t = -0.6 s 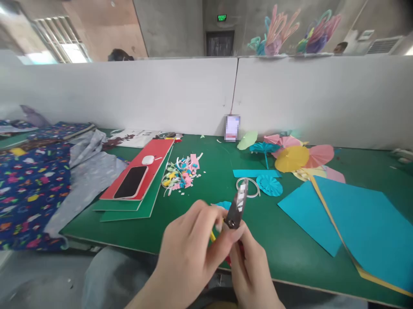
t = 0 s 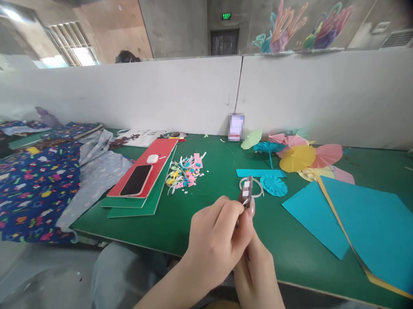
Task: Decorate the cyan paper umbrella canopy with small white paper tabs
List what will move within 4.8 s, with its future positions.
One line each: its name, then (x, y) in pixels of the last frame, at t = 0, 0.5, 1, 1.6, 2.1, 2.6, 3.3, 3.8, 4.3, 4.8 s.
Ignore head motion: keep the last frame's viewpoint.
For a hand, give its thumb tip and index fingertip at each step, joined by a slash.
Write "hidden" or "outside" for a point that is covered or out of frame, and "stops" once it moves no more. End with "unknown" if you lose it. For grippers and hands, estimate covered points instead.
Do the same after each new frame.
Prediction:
scissors with red and yellow handles: (245, 204) (243, 201) (241, 213) (245, 200) (250, 190) (254, 183) (250, 180) (254, 179) stops
left hand: (241, 209)/(243, 226) (241, 208)/(245, 228) (244, 206)/(238, 222) (243, 203)/(245, 222) (246, 212)/(250, 227) (217, 168)/(217, 190) (213, 165)/(217, 165) (209, 165)/(212, 166) (189, 157)/(191, 157) (187, 160)/(186, 161)
right hand: (233, 238)/(229, 205) (230, 236)/(219, 225) (230, 233)/(223, 210) (226, 233)/(227, 200) unknown

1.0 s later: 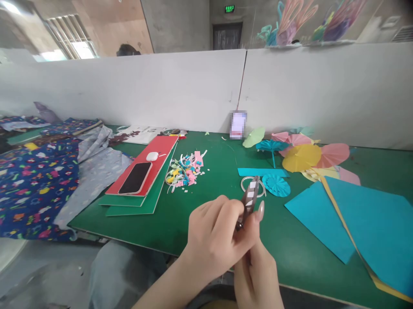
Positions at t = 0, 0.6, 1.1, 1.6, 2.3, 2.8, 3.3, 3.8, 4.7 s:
scissors with red and yellow handles: (244, 216) (249, 203) (254, 192) (257, 183) (253, 180) (256, 180) (256, 180) (257, 180) (238, 193)
left hand: (249, 210)/(242, 228) (247, 207)/(249, 228) (251, 217)/(255, 234) (218, 168)/(219, 191) (214, 163)/(218, 164) (210, 164)/(213, 165) (189, 155)/(191, 156) (187, 158)/(186, 159) (189, 157)/(186, 156)
right hand: (232, 239)/(225, 214) (227, 237)/(230, 202) unknown

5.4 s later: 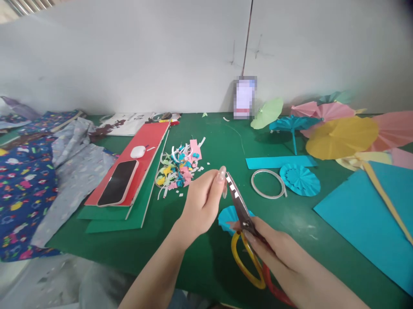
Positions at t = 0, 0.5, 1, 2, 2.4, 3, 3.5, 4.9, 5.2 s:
scissors with red and yellow handles: (247, 226) (276, 274) (273, 291) (272, 292) (351, 285) (309, 228) (304, 224) stops
cyan pleated paper canopy: (232, 220) (232, 220) (232, 220) (232, 220) (232, 220) (232, 220) (240, 231) (283, 151) (290, 134)
small white paper tabs: (234, 190) (263, 241) (266, 270) (250, 253) (244, 246) hidden hidden (283, 116) (304, 114)
left hand: (222, 173)/(222, 196) (241, 225)/(252, 251) (267, 290)/outside (267, 288)/outside (241, 236)/(236, 265) (240, 219)/(237, 197) (237, 225)/(234, 205) (258, 120)/(294, 124) (274, 142)/(308, 124)
right hand: (243, 234)/(228, 232) (259, 281)/(245, 255) (261, 302)/(242, 276) (260, 299)/(240, 271) (332, 273)/(303, 257) (302, 223)/(319, 238) (246, 213)/(248, 206) (295, 147)/(277, 140) (315, 142)/(296, 127)

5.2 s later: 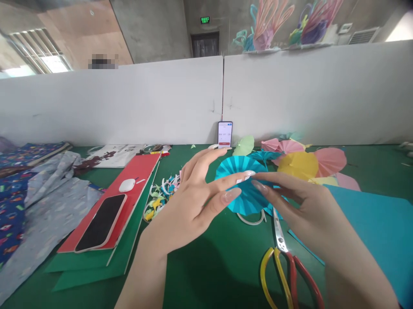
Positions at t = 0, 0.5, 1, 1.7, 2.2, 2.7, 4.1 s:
cyan pleated paper canopy: (242, 185) (245, 183) (244, 181) (240, 188) (246, 205) (248, 205) (238, 225)
left hand: (231, 193)/(250, 179) (233, 183)/(247, 188) (236, 183)/(250, 182) (231, 182)/(226, 189) (241, 193)/(237, 195) (238, 190)/(237, 194) (231, 188)/(230, 202)
right hand: (259, 187)/(249, 176) (262, 195)/(245, 177) (258, 189)/(247, 180) (253, 194)/(242, 185) (254, 202)/(240, 200) (256, 199)/(239, 194) (240, 201)/(232, 196)

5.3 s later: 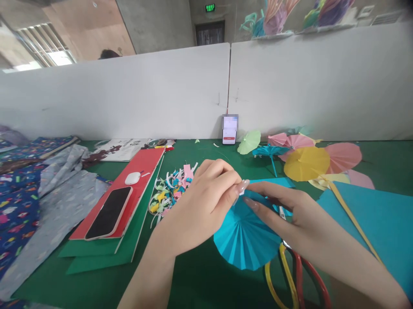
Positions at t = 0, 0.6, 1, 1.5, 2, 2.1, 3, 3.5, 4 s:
small white paper tabs: (242, 191) (241, 195) (239, 199) (241, 190) (240, 189) (240, 190) hidden hidden (243, 182)
left hand: (240, 184)/(238, 200) (237, 184)/(235, 200) (238, 182)/(237, 202) (238, 183)/(236, 201) (235, 183)/(235, 198) (235, 183)/(235, 199) (238, 183)/(236, 191) (246, 182)/(234, 186) (252, 193)/(241, 193)
right hand: (245, 199)/(232, 189) (246, 201)/(233, 189) (247, 197)/(235, 186) (246, 200)/(233, 186) (245, 199)/(233, 185) (245, 200)/(233, 186) (248, 198)/(234, 188) (253, 197)/(237, 188) (254, 198)/(250, 182)

